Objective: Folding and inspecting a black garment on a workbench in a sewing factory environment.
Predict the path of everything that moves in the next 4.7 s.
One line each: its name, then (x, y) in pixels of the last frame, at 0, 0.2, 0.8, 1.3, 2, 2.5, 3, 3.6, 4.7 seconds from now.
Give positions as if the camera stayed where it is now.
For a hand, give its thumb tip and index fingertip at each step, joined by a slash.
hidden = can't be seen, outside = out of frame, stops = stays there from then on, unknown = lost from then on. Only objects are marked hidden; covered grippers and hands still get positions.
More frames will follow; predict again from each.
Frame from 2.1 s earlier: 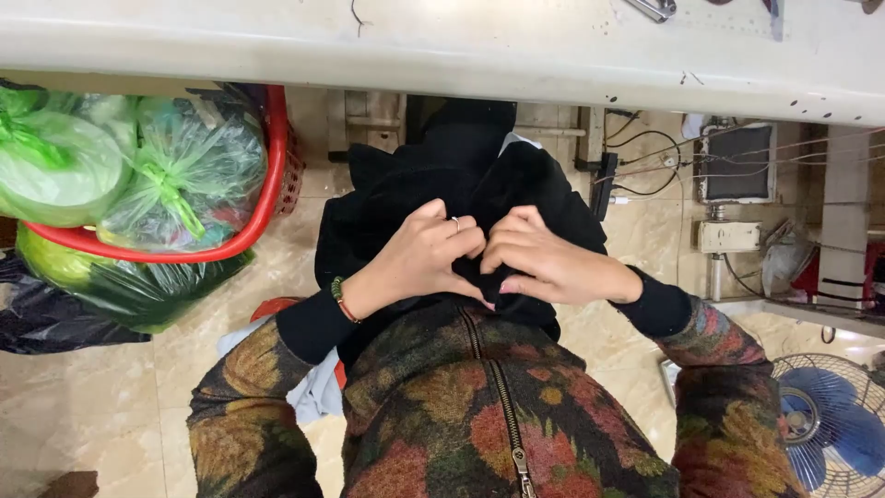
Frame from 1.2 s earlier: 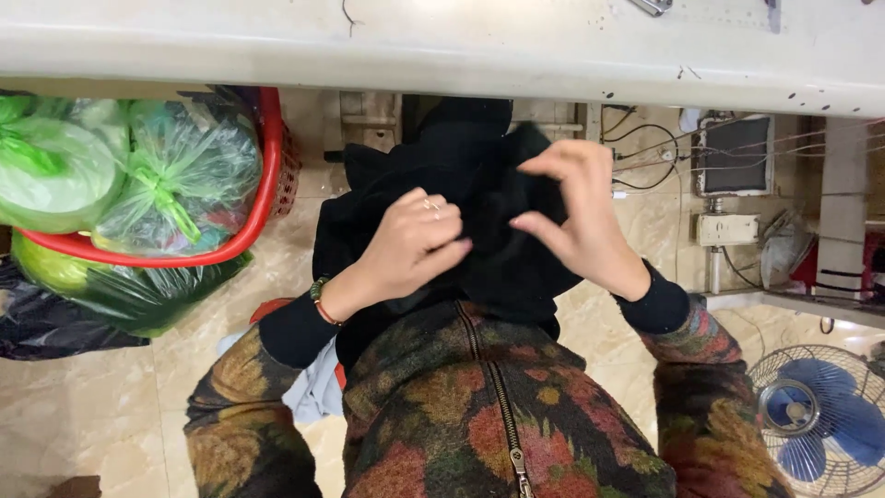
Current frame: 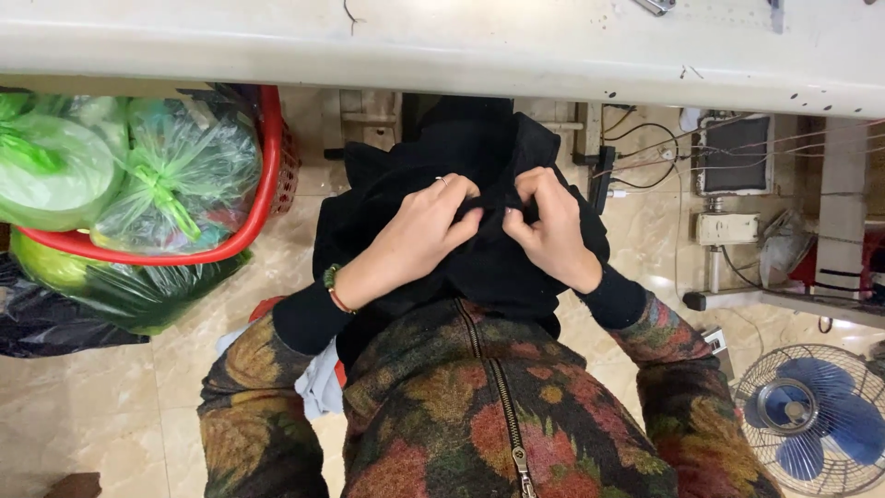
black garment: (484, 217) (483, 217) (485, 220) (481, 214) (474, 222) (478, 224) (478, 264) (473, 228) (492, 202)
left hand: (479, 211)/(476, 201) (479, 227)/(468, 223) (491, 244)/(472, 243) (477, 247)/(451, 260) (481, 276)/(453, 282) (475, 294)/(452, 293) (379, 314)/(357, 314) (382, 261)/(387, 260) (529, 267)/(499, 268)
right hand: (511, 201)/(521, 205) (511, 216)/(508, 201) (495, 217)/(493, 211) (521, 189)/(532, 190) (496, 193)/(503, 194) (547, 193)/(557, 194) (611, 266)/(573, 229) (528, 173)/(527, 163) (519, 290)/(499, 223)

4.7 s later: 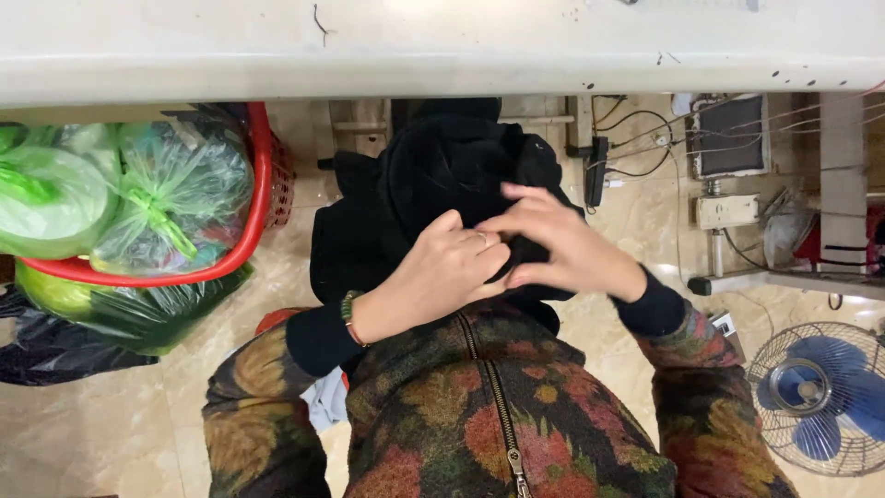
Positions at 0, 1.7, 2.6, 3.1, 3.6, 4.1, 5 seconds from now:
black garment: (473, 205) (567, 255) (488, 230) (484, 221) (480, 222) stops
left hand: (514, 266)/(485, 269) (414, 298)/(350, 282) (514, 257)/(515, 242) (518, 289)/(505, 255) (499, 288)/(492, 273) (489, 291)/(479, 269) (488, 279)/(484, 267)
right hand: (504, 290)/(481, 224) (746, 341)/(722, 273) (553, 261)/(559, 254) (527, 278)/(531, 272) (512, 293)/(519, 281) stops

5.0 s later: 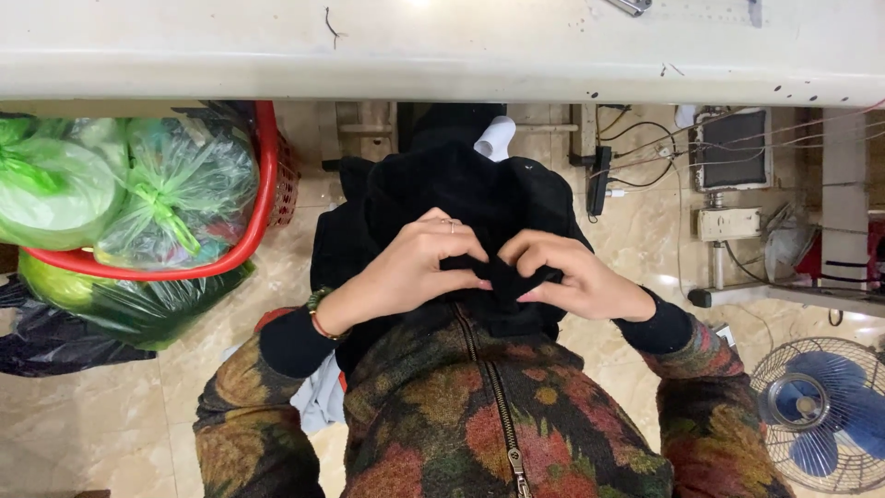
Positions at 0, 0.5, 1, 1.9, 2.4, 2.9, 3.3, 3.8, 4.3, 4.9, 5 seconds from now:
black garment: (481, 228) (483, 229) (485, 232) (493, 230) (500, 221) (492, 221) (493, 220) stops
left hand: (491, 283)/(487, 271) (503, 280)/(473, 251) (501, 246)/(489, 252) (488, 217)/(466, 239) (484, 212)/(462, 240) (466, 194)/(454, 229) (457, 201)/(455, 234) (492, 221)/(473, 241) stops
right hand: (515, 294)/(525, 286) (516, 273)/(526, 260) (520, 252)/(530, 236) (513, 223)/(526, 223) (547, 182)/(553, 184) (494, 217)/(522, 181) (532, 206)/(529, 191) (548, 204)/(542, 171) (546, 185)/(552, 188) (556, 187)/(546, 162) (516, 212)/(505, 186)

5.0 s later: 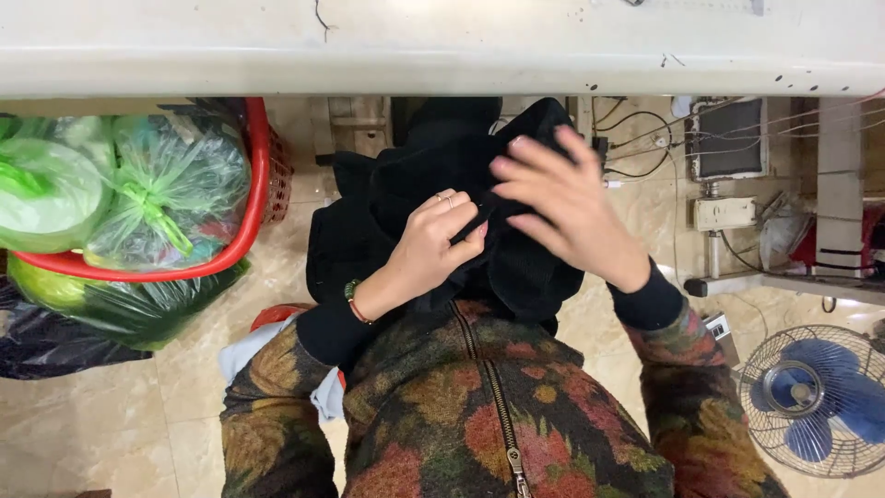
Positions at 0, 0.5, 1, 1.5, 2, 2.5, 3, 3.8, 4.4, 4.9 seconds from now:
black garment: (491, 212) (474, 219) stops
left hand: (483, 219)/(464, 239) (464, 216)/(462, 228) (465, 215)/(468, 212) (463, 218)/(465, 213) (465, 218)/(458, 207) (465, 225)/(456, 224) (465, 214)/(462, 220) stops
right hand: (512, 209)/(501, 183) (498, 213)/(499, 207) (493, 204)/(488, 201) (493, 201)/(487, 196) (493, 200)/(486, 187) (489, 190)/(483, 181) (485, 198)/(479, 194) (482, 204)/(476, 199) (481, 208)/(477, 207) (484, 207)/(478, 207)

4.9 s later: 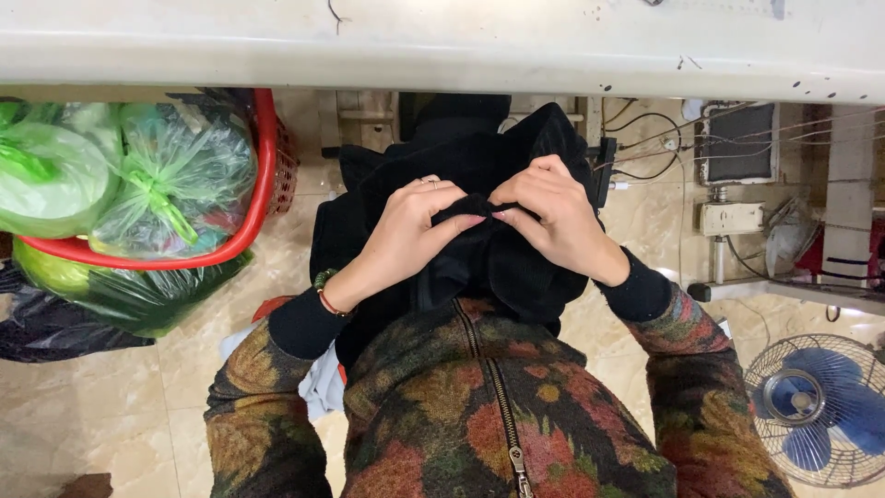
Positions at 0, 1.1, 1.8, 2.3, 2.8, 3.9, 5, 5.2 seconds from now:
left hand: (478, 215)/(474, 221) (476, 219)/(475, 214) (471, 202)/(470, 199) (469, 214)/(473, 206) (462, 193)/(464, 195) (465, 220)/(460, 220) (466, 215)/(471, 210) (470, 216)/(465, 215)
right hand: (493, 206)/(488, 205) (495, 211)/(489, 211) (497, 210)/(491, 194) (502, 201)/(495, 187) (500, 204)/(491, 191) (499, 199)/(493, 183) (498, 210)/(484, 205) (496, 197)/(485, 187)

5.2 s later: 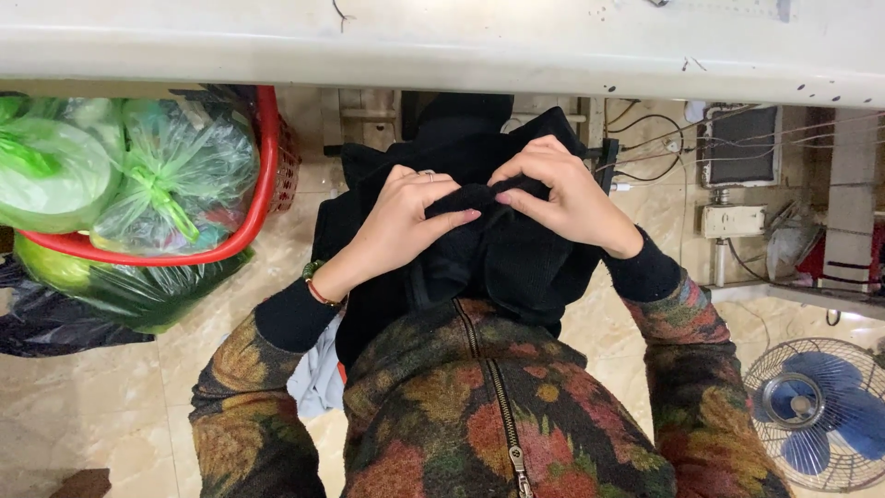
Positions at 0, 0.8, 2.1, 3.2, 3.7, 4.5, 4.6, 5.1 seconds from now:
right hand: (499, 197)/(489, 187) (498, 198)/(491, 184) (493, 215)/(485, 209) (495, 211)/(486, 207) (497, 207)/(489, 202) (495, 209)/(489, 205) (496, 211)/(489, 206) (498, 216)/(500, 211)

